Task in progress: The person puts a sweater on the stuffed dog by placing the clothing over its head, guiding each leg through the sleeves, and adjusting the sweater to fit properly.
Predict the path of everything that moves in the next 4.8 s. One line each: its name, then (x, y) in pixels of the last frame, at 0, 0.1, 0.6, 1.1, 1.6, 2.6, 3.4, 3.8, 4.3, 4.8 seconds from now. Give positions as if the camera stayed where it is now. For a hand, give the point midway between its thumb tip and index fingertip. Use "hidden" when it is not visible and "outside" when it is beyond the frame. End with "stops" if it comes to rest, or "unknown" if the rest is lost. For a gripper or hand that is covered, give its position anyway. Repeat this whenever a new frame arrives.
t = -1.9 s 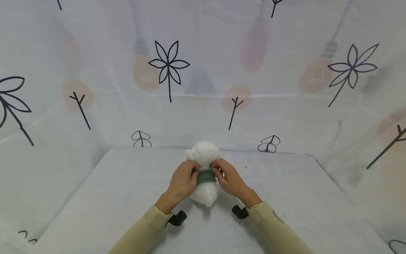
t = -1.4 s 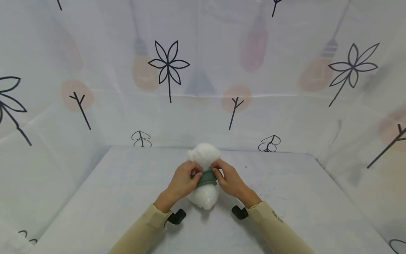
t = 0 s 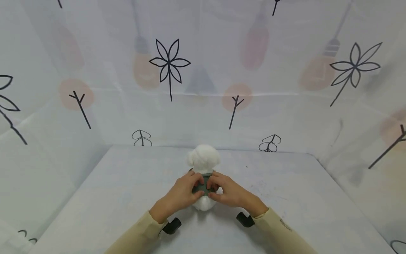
white stuffed dog: (204, 176) (204, 177) (204, 173) (204, 169) (204, 167) (206, 168) (206, 169) (210, 171) stops
small green sweater: (204, 183) (204, 184) (203, 178) (203, 175) (203, 172) (208, 174) (210, 175) (217, 176) (214, 178) (213, 181)
left hand: (210, 190) (208, 193) (207, 197) (204, 192) (203, 188) (209, 186) (207, 186) (217, 195) (198, 168) unknown
right hand: (214, 193) (214, 196) (213, 199) (215, 194) (217, 187) (219, 178) (224, 175) (232, 170) (219, 169) (218, 170)

